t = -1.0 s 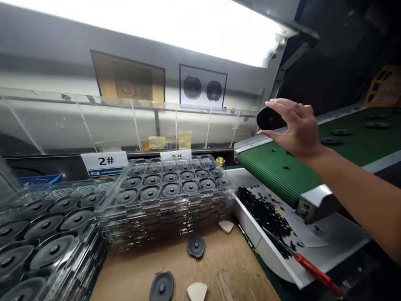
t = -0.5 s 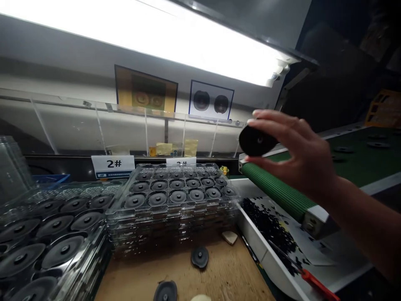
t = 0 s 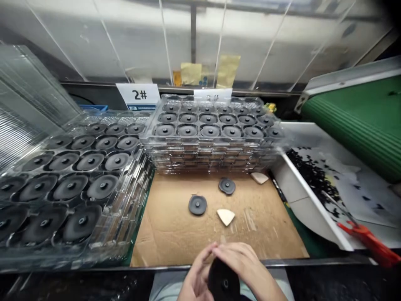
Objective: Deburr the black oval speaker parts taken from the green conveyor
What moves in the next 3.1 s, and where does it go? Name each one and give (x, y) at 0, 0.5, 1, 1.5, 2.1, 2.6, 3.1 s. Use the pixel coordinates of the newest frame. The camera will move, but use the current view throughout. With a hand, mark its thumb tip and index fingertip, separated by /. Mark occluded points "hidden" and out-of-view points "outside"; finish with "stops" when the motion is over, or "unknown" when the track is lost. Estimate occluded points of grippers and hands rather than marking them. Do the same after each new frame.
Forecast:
black oval speaker part: (224, 281) (201, 260) (202, 250) (201, 247) (209, 246) (222, 257) (208, 253)
cream wedge-shaped sponge: (226, 217) (224, 218) (208, 230) (226, 242) (224, 263) (239, 248) (220, 255)
left hand: (208, 294)/(213, 247) (186, 265)/(196, 238) (193, 261)/(198, 232) (195, 257)/(198, 230) (213, 249)/(208, 227) (216, 268)/(214, 235) (212, 264)/(217, 237)
right hand: outside/(213, 251) (227, 225)/(226, 212) (225, 236)/(211, 225) (229, 248)/(218, 244) (223, 261)/(207, 255) (245, 257)/(225, 248) (226, 256)/(205, 263)

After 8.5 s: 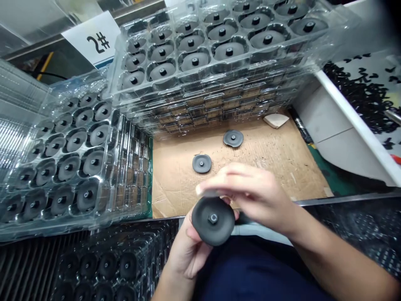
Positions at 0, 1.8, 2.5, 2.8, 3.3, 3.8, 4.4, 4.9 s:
black oval speaker part: (213, 220) (203, 204) (207, 205) (207, 208) (205, 207) (211, 209) (210, 213) hidden
cream wedge-shaped sponge: (207, 191) (199, 211) (245, 194) (219, 227) (228, 213) (218, 197) (225, 209) (197, 205)
left hand: (197, 226)/(214, 192) (207, 212)/(200, 187) (196, 213)/(206, 185) (206, 214)/(201, 185) (190, 213)/(199, 183) (204, 212)/(211, 190) (200, 222)/(207, 189) unknown
right hand: (223, 191)/(203, 196) (213, 225)/(191, 223) (244, 188)/(235, 185) (215, 224)/(199, 229) (229, 206)/(218, 206) (227, 203)/(213, 193) (226, 210)/(211, 212) (216, 208)/(195, 215)

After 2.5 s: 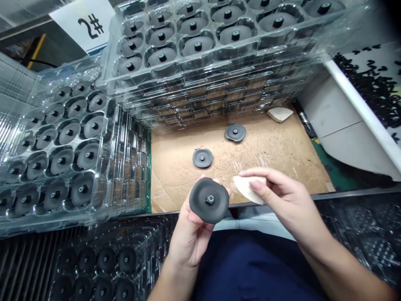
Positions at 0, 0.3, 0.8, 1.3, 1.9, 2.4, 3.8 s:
black oval speaker part: (209, 200) (209, 203) (207, 202) (214, 203) (213, 207) hidden (202, 206)
cream wedge-shaped sponge: (249, 188) (223, 222) (232, 208) (222, 191) (229, 203) (200, 199) (201, 190)
left hand: (199, 207)/(207, 179) (208, 208)/(202, 179) (192, 207)/(200, 177) (206, 207)/(213, 184) (203, 217)/(209, 183) unknown
right hand: (248, 182)/(239, 179) (219, 219)/(202, 224) (233, 200)/(221, 200) (232, 197)/(216, 186) (230, 204)/(214, 207) (220, 203)/(198, 210) (209, 190)/(191, 190)

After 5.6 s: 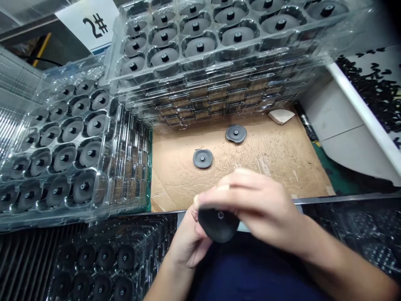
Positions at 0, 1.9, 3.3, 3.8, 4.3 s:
black oval speaker part: (219, 219) (215, 212) (210, 203) (221, 210) (211, 200)
cream wedge-shaped sponge: (200, 201) (209, 178) (213, 222) (235, 203) (190, 219)
left hand: (210, 225)/(218, 189) (207, 221)/(217, 192) (217, 208)/(210, 184) (215, 220)/(218, 186) (212, 221)/(222, 201)
right hand: (227, 202)/(203, 206) (220, 183)/(203, 182) (210, 215)/(193, 212) (241, 206)/(223, 200) (207, 215)/(185, 211)

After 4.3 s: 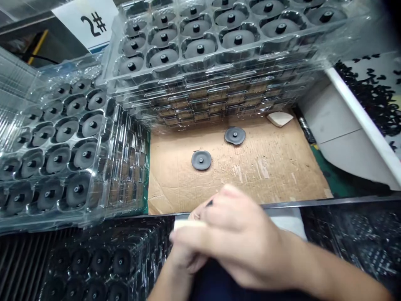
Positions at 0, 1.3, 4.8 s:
black oval speaker part: (210, 205) (233, 224) hidden
cream wedge-shaped sponge: (189, 225) (223, 184) (223, 184)
left hand: (211, 226)/(221, 205) (247, 248)/(198, 197) (182, 169)/(187, 166)
right hand: (206, 221)/(184, 217) (250, 196)/(245, 191) outside

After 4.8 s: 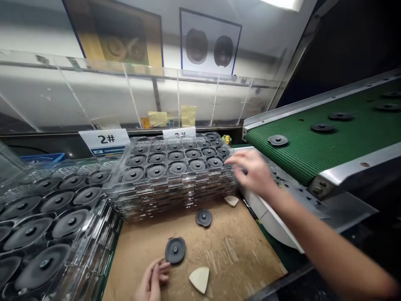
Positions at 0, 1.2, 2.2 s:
cream wedge-shaped sponge: (200, 278) (200, 278) outside
black oval speaker part: (278, 140) outside (184, 292)
left hand: (162, 264)/(164, 260) outside outside/(185, 277)
right hand: (233, 169)/(225, 164) outside outside

